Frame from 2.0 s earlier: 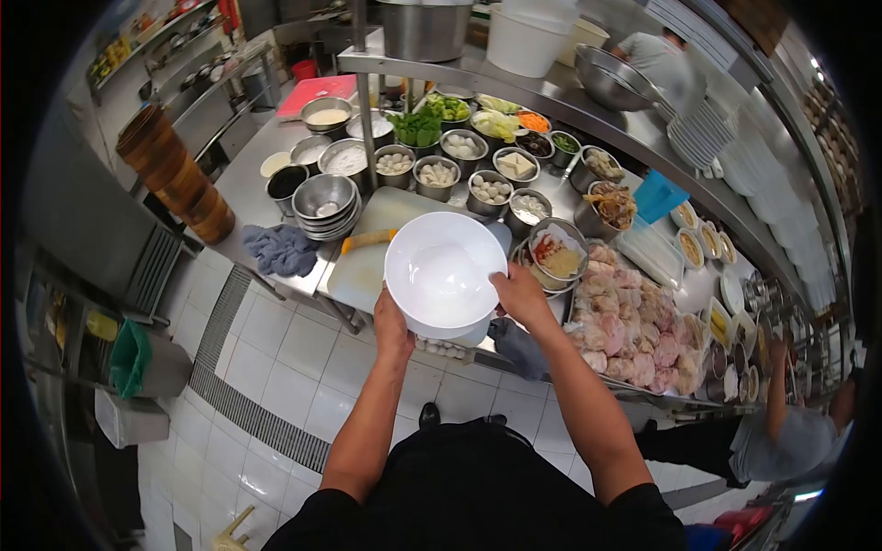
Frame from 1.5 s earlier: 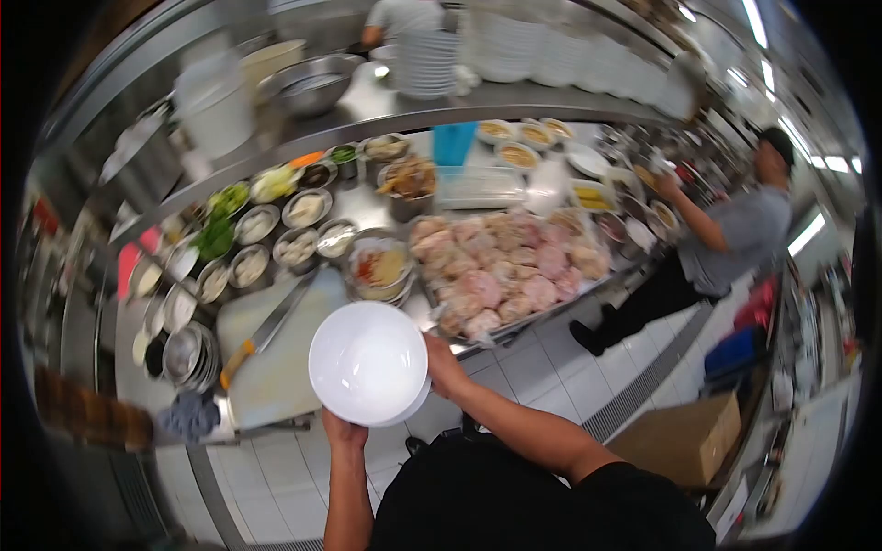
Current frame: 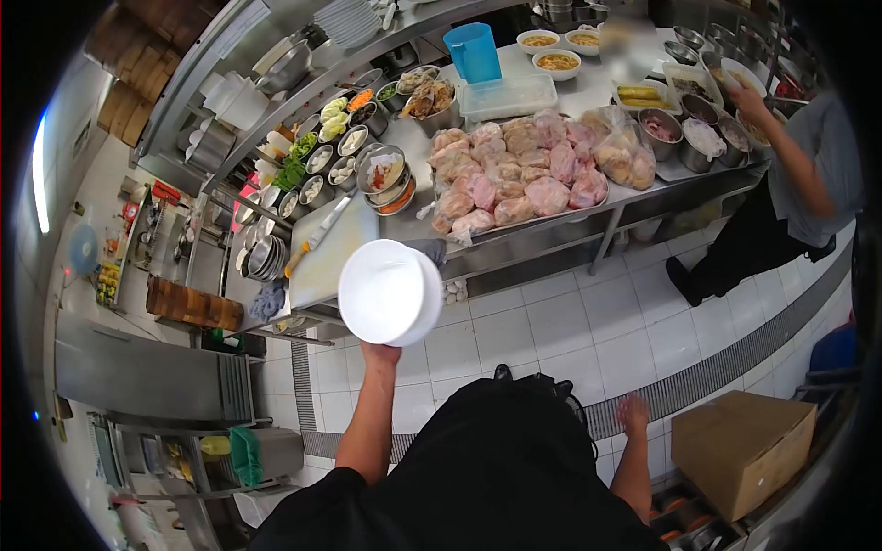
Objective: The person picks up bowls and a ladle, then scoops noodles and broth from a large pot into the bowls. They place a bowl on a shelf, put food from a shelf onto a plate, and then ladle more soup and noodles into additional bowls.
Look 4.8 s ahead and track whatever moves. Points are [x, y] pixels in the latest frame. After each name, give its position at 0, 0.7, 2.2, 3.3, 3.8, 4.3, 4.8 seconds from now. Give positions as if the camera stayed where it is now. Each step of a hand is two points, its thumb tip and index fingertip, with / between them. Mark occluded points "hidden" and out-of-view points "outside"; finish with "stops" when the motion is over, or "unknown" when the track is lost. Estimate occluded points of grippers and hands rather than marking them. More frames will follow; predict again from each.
white bowl with underplate: [386, 292] [327, 264] [326, 256] stops
large white bowl: hidden hidden [527, 236] [533, 335] [437, 289] [370, 302] [376, 285]
left hand: [365, 308]/[378, 294] [323, 286]/[334, 285] [525, 259]/[522, 249] [351, 298]/[356, 291] [362, 284]/[370, 284] [362, 288]/[369, 288] [352, 346]/[356, 352]
right hand: [625, 396]/[627, 392] [599, 435]/[596, 436] [574, 375]/[569, 376] [545, 355]/[556, 343] [448, 300]/[459, 291] [382, 283]/[386, 282] [382, 270]/[386, 269]

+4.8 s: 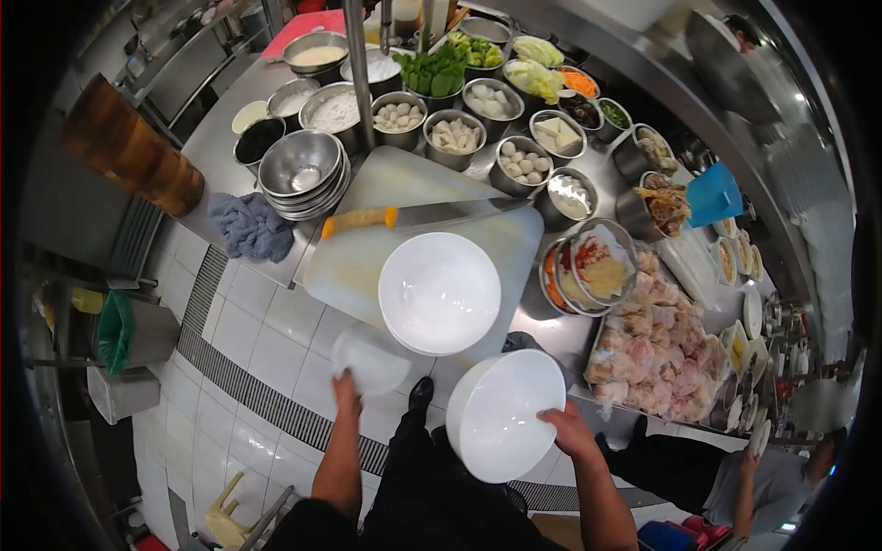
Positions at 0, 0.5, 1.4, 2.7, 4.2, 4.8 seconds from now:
large white bowl: [507, 415] [549, 349] [565, 355] [565, 355] [581, 346] [397, 260]
white plate: [369, 361] [344, 405] [393, 370] [478, 284] [467, 309] [412, 339]
white paper sheet: hidden hidden hidden [490, 240] [473, 305] hidden
left hand: [345, 365]/[341, 365] [313, 419]/[318, 401] [337, 380]/[350, 351] [433, 280]/[434, 256] [449, 328]/[434, 293] [335, 296]/[344, 272]
right hand: [538, 414]/[528, 399] [554, 387]/[561, 375] unknown

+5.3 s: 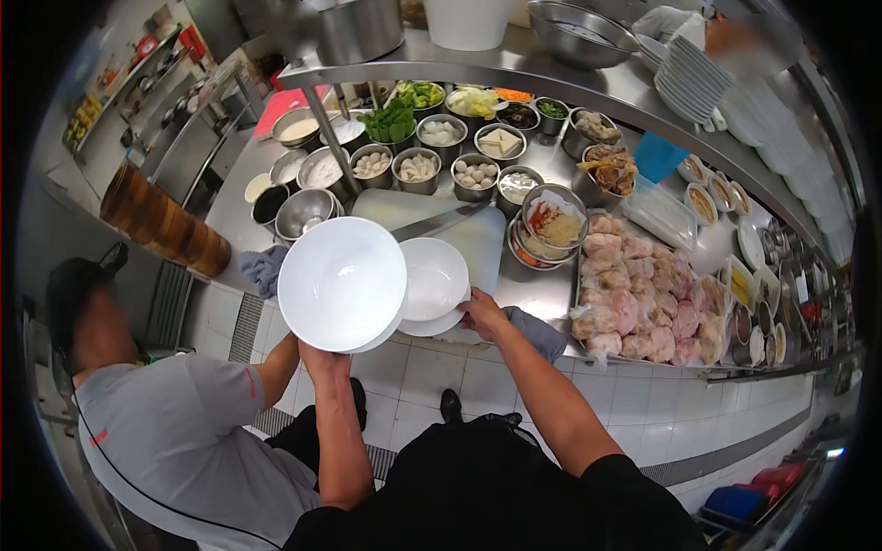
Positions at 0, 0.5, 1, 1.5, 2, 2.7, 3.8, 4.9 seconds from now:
white bowl with underplate: [433, 281] [516, 320] [714, 454] [768, 453] [793, 417] [793, 358] [803, 346] [803, 346]
large white bowl: [342, 284] [359, 274] [680, 354] [747, 396] [787, 389] [793, 391] [812, 376] [797, 366]
white plate: [375, 335] [409, 314] [681, 390] [737, 426] hidden hidden hidden hidden
steel ladle with wooden handle: hidden hidden [797, 313] [797, 313] [797, 313] [797, 313] [794, 309] [800, 339]
left hand: [310, 307]/[316, 291] [330, 316]/[356, 290] [671, 371]/[670, 355] [742, 388]/[742, 384] [784, 368]/[781, 369] [785, 388]/[782, 384] [797, 375]/[795, 373] [780, 373]/[776, 369]
right hand: [457, 302]/[459, 289] [544, 348]/[541, 327] [698, 477]/[703, 465] [751, 476]/[754, 471] [783, 435]/[783, 434] [790, 374]/[790, 371] [810, 339]/[811, 327] [816, 347]/[814, 350]

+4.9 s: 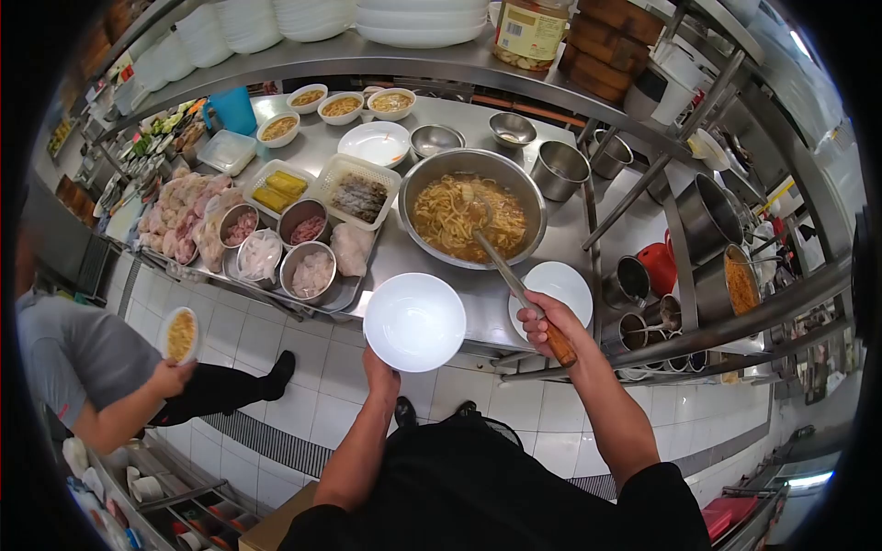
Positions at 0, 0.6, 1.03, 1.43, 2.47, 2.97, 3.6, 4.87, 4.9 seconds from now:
large white bowl: [415, 322] [397, 284] [399, 304] [402, 293] [419, 294] stops
white plate: hidden hidden [406, 351] [405, 341] [419, 338] stops
steel ladle with wooden handle: [513, 280] [553, 257] [539, 270] [555, 261] [538, 274] [548, 285] [495, 346] [554, 263] [554, 257]
left hand: [378, 330]/[385, 324] [358, 301]/[368, 292] [362, 318]/[372, 311] [361, 310]/[373, 302] [395, 332]/[405, 329] [390, 335]/[400, 332] [362, 368]/[373, 368] [361, 348]/[360, 341] [362, 348]/[361, 341]
right hand: [529, 288]/[524, 295] [575, 272]/[554, 271] [564, 286]/[543, 285] [582, 279]/[556, 279] [562, 290]/[540, 288] [573, 301]/[546, 299] [535, 392]/[519, 375] [569, 323]/[576, 284] [567, 314]/[575, 277]

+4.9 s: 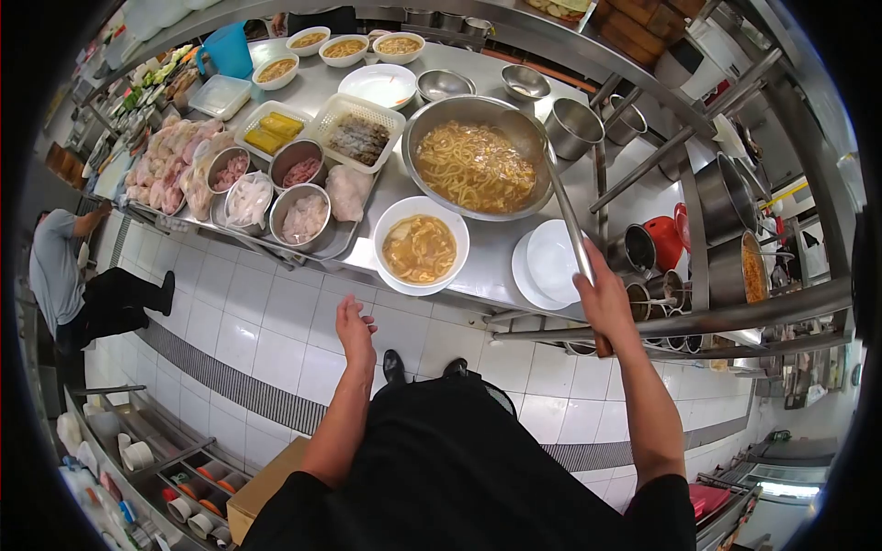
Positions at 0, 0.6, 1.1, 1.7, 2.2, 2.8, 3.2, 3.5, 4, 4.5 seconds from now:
steel ladle with wooden handle: [566, 215] [517, 238] [531, 230] [533, 248] [526, 266] [492, 293] [499, 287] [538, 207] [493, 231] [531, 227]
left hand: [354, 300]/[353, 292] [384, 281]/[389, 279] [368, 296]/[373, 293] [362, 301]/[365, 300] [358, 302]/[363, 304] [360, 305]/[365, 304] [347, 311]/[351, 313] [343, 318]/[347, 319] [341, 318]/[345, 319] [346, 311]/[349, 311]
right hand: [581, 277]/[590, 238] [533, 254]/[526, 247] [559, 245]/[549, 243] [564, 269]/[553, 254] [582, 327]/[561, 300] [529, 383]/[534, 338] [537, 373]/[542, 330] [544, 257]/[553, 227] [509, 243]/[505, 235] [555, 242]/[544, 229]

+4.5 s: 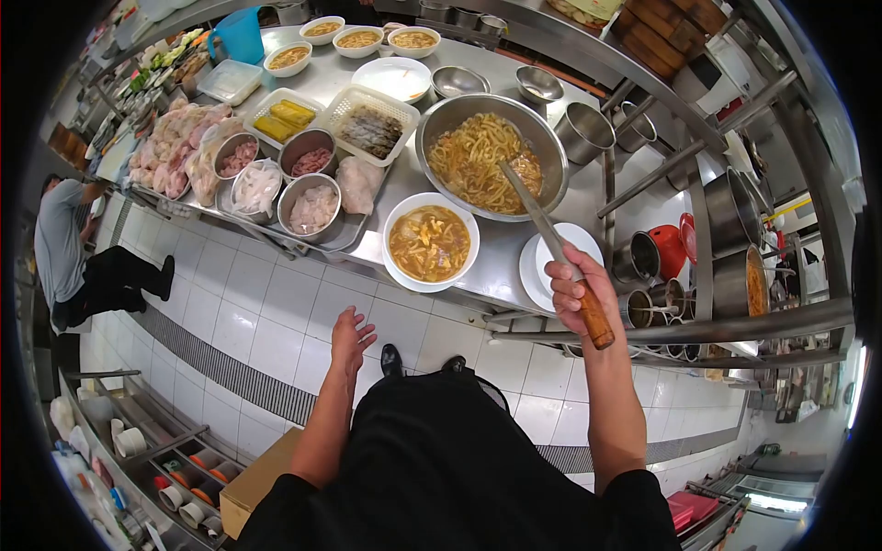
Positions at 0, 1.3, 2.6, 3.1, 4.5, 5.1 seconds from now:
steel ladle with wooden handle: [546, 230] [581, 225] [507, 314] [504, 310] [558, 234] [557, 240]
left hand: [352, 305]/[353, 305] [362, 303]/[363, 302] [362, 309]/[362, 310] [384, 211]/[376, 203] [436, 194]/[431, 190] [406, 255]/[412, 237]
right hand: [569, 246]/[559, 233] [614, 241]/[600, 237] [553, 374]/[537, 342] [533, 398]/[538, 356] [560, 294]/[570, 262] [559, 283]/[568, 255]

